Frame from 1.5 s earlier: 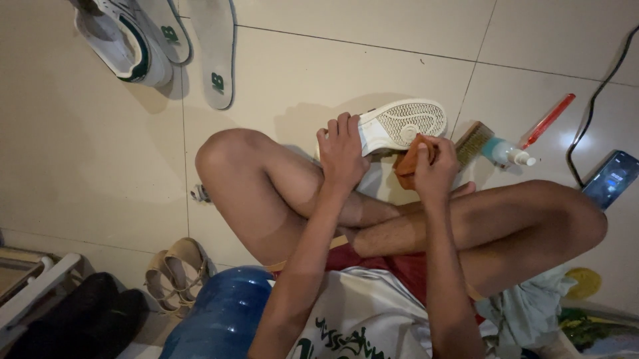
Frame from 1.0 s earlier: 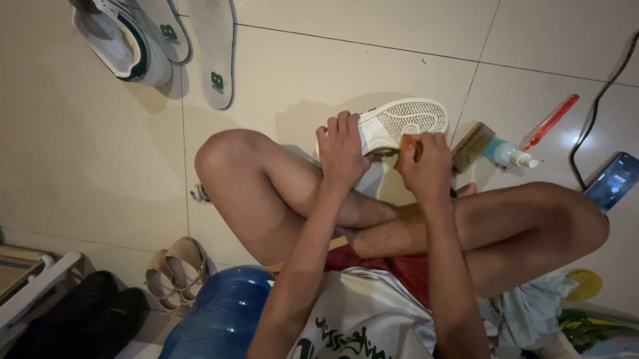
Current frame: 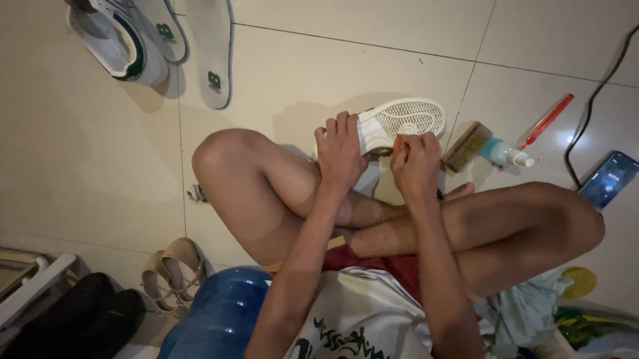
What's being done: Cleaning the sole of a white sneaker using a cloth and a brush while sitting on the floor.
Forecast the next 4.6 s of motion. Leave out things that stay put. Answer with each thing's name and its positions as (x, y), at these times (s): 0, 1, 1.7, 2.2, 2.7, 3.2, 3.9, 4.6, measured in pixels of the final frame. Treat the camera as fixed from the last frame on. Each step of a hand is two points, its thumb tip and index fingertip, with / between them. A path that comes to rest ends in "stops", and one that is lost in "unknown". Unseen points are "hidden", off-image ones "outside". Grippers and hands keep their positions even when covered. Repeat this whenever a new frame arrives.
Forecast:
orange cloth: (399, 151) (399, 143) (397, 138) (398, 135) (400, 135) (410, 153) (403, 147) (399, 138)
right hand: (403, 147)/(401, 140) (402, 146)/(402, 136) (401, 135)/(398, 127) (403, 131)/(400, 126) (402, 125)/(401, 123) (421, 137)/(418, 131) (408, 140)/(405, 132) (404, 139)/(404, 131)

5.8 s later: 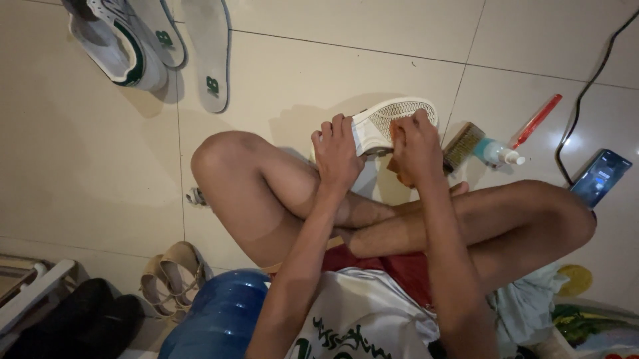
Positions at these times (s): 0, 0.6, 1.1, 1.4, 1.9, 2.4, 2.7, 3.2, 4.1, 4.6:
orange cloth: (397, 145) (395, 136) (404, 155) (399, 145) (399, 150) (396, 142) (396, 143) (396, 135) (407, 157) (405, 157)
right hand: (397, 130)/(397, 127) (399, 131)/(398, 125) (411, 141)/(410, 135) (406, 138)/(404, 132) (406, 124)/(405, 128) (404, 133)/(400, 128) (399, 126)/(396, 125) (401, 131)/(399, 125) (422, 138)/(421, 128) (414, 141)/(412, 130)

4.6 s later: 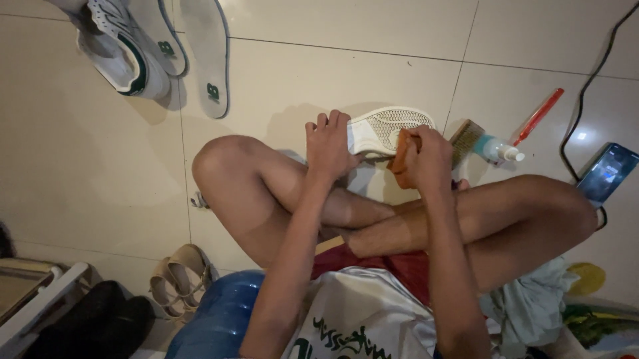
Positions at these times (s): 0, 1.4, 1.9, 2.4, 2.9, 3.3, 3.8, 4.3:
orange cloth: (403, 158) (402, 162) (396, 142) (410, 161) (406, 158) (405, 157) (403, 151) (402, 151)
right hand: (412, 142)/(410, 130) (402, 148)/(399, 131) (401, 134)/(401, 134) (419, 143)/(424, 136) (412, 146)/(410, 137) (411, 142)/(411, 134) (406, 142)/(408, 137) (389, 157)/(405, 135)

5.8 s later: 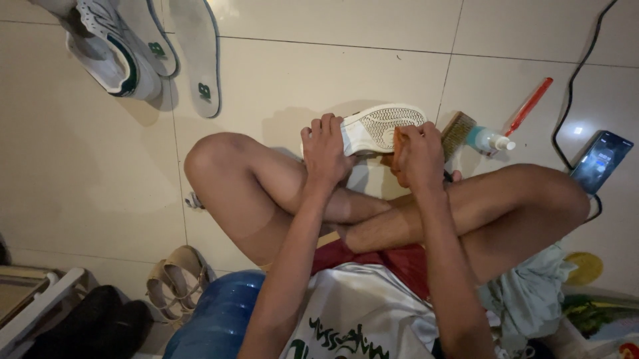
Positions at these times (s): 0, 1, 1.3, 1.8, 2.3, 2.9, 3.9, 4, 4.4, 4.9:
orange cloth: (397, 152) (396, 154) (393, 142) (401, 148) (402, 162) (393, 176) (380, 173) stops
left hand: (350, 157)/(341, 122) (349, 155)/(341, 122) (350, 155)/(340, 121) (349, 154)/(340, 120) (350, 155)/(340, 121) (369, 155)/(351, 123) (372, 159)/(376, 157) (375, 161)/(377, 160) (372, 158)/(376, 157) (367, 153)/(373, 153)
right hand: (404, 124)/(408, 137) (392, 131)/(395, 129) (392, 131)/(395, 126) (411, 136)/(413, 128) (420, 147)/(421, 138) (417, 168)/(417, 155) (391, 182)/(394, 170) (392, 180)/(394, 165) (397, 167)/(391, 167) (390, 163)/(381, 180)

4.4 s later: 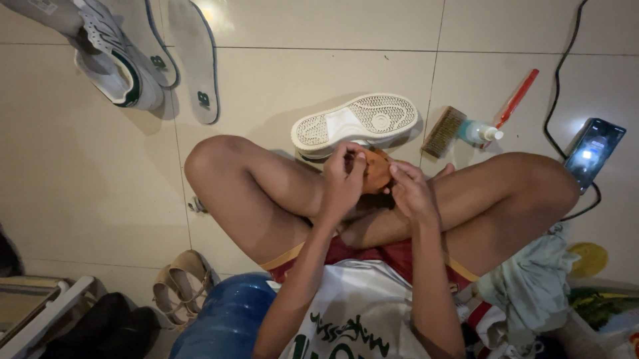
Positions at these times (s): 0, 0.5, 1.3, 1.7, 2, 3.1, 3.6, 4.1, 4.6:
orange cloth: (375, 172) (374, 173) (377, 174) (377, 174) (376, 174) (376, 170) (379, 171) (383, 166) (388, 164)
left hand: (364, 156)/(368, 154) (358, 151)/(364, 151) (376, 161)/(378, 157) (375, 159)/(374, 161) (377, 157)/(375, 152) (374, 154)/(370, 153) (380, 159)/(377, 157) (389, 153)/(385, 147) (390, 151)/(386, 149)
right hand: (391, 165)/(386, 166) (384, 161)/(377, 179) (389, 160)/(385, 158) (384, 167)/(388, 166) (384, 169)/(385, 162) (380, 164)/(378, 176) (386, 164)/(385, 154) (389, 161)/(396, 160) (393, 156)/(400, 159)

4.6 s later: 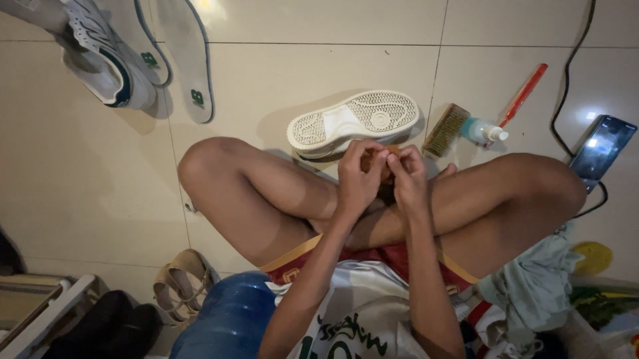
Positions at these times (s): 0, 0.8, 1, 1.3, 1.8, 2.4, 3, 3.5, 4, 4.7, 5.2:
white sneaker: (352, 123) (352, 123) (352, 123) (352, 123) (352, 123) (352, 123) (351, 122) (354, 136) stops
orange cloth: (385, 164) (382, 165) (384, 167) (386, 171) (379, 181) (386, 187) (390, 173) (392, 159) (390, 155) (388, 145) (386, 147)
left hand: (387, 151)/(383, 149) (383, 151)/(382, 148) (391, 153)/(390, 151) (389, 153)/(389, 153) (382, 159)/(379, 157) (390, 172)/(388, 170) (356, 140)/(334, 100) (354, 157)/(341, 121) (356, 155)/(340, 118) stops
right hand: (391, 154)/(398, 158) (382, 155)/(386, 155) (401, 156)/(398, 153) (394, 157)/(393, 167) (387, 163)/(386, 177) (392, 168)/(389, 155) (407, 166)/(401, 164) (397, 146)/(402, 145) (399, 138)/(399, 137) (390, 145)/(397, 133) (396, 140)/(397, 132)

